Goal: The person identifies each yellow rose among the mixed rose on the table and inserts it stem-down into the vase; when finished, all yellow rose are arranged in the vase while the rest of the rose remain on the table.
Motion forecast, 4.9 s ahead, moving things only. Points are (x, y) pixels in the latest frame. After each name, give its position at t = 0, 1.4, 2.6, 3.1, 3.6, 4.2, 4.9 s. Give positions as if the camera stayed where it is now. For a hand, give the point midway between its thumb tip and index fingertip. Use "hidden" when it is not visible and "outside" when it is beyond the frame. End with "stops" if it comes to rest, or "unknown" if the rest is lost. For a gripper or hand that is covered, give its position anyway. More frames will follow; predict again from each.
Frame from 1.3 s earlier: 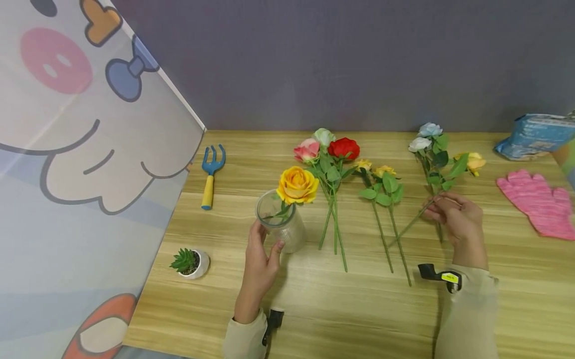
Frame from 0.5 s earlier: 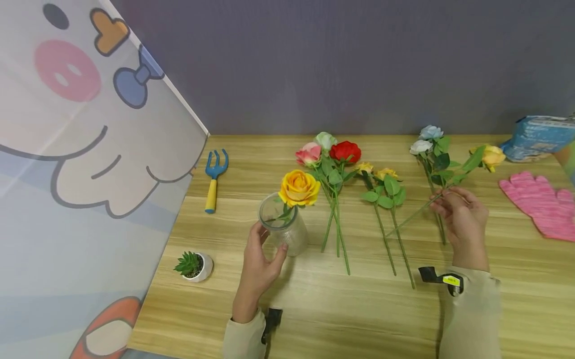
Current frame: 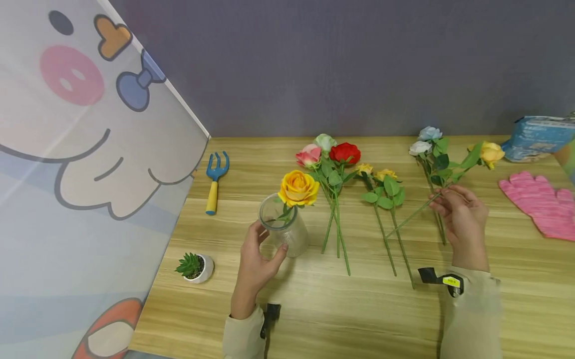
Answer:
yellow rose: (455, 178) (480, 169) (461, 182) (448, 189) (438, 198) (429, 207) (419, 189)
right hand: (451, 187) (467, 178) (443, 185) (426, 190) (414, 201) (403, 203) (387, 189)

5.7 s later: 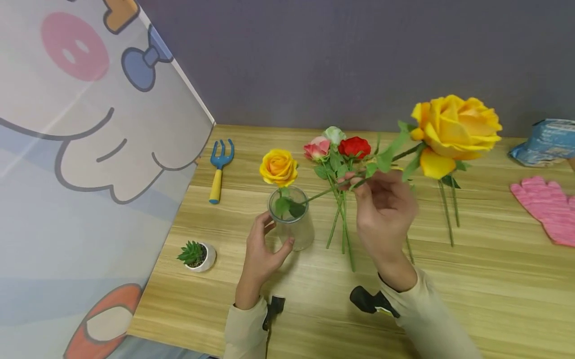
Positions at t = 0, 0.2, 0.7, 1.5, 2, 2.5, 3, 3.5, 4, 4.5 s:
yellow rose: (400, 157) (377, 153) (349, 160) (317, 187) (309, 188) stops
right hand: (357, 177) (341, 174) (322, 182) (307, 197) (365, 193) (432, 180) (430, 193) (425, 200) (420, 206) (413, 212)

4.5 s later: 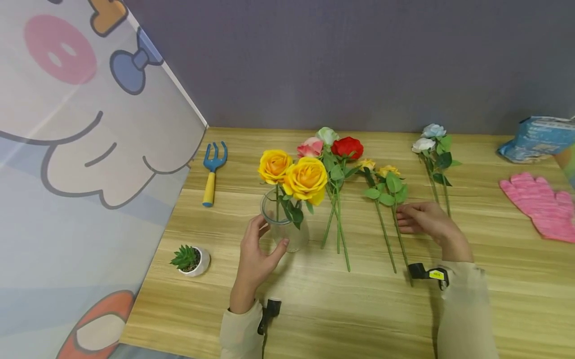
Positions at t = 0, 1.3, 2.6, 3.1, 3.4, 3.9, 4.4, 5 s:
yellow rose: (395, 207) (394, 206) (415, 184) (421, 180) (433, 177) (457, 173) (474, 175) (480, 173)
right hand: (406, 210) (399, 215) (420, 193) (422, 190) (431, 184) (457, 181) (476, 181) (486, 178)

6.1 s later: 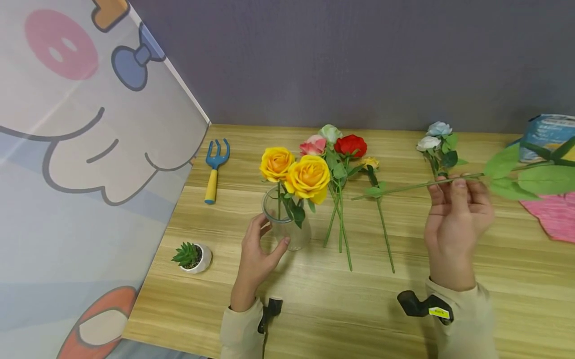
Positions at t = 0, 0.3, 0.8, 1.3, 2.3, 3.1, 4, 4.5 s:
yellow rose: (478, 176) (471, 177) (459, 181) (449, 184) (439, 194) (435, 198) (437, 203) (443, 216)
right hand: (468, 176) (460, 178) (443, 184) (429, 187) (413, 199) (409, 202) (411, 206) (409, 213)

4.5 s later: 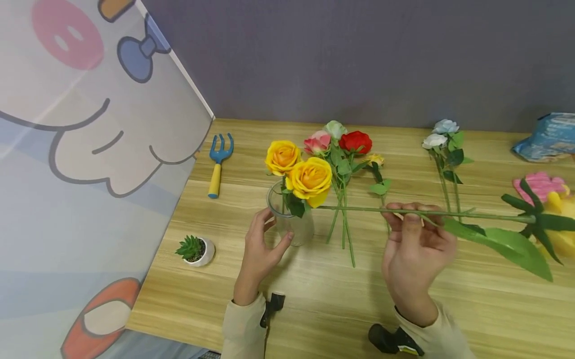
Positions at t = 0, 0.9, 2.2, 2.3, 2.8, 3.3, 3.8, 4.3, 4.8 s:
yellow rose: (451, 213) (400, 166) (333, 171) (335, 172) (331, 179) stops
right hand: (416, 210) (343, 183) (310, 195) (310, 196) (347, 204) (409, 181) (417, 181) (410, 188) (405, 192)

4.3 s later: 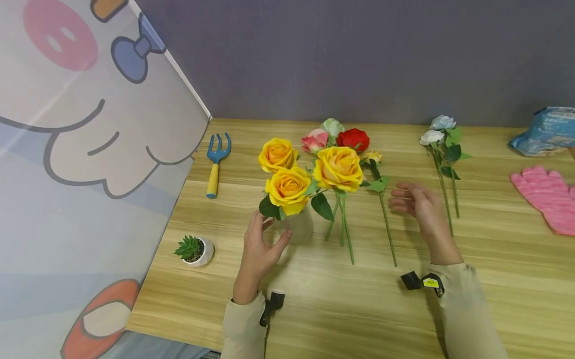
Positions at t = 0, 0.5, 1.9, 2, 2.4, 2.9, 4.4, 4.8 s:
yellow rose: (380, 195) (380, 195) (380, 196) (379, 196) (382, 197) (382, 197) (411, 178) (419, 178)
right hand: (408, 185) (403, 189) (384, 199) (384, 200) (386, 199) (388, 199) (411, 181) (418, 182)

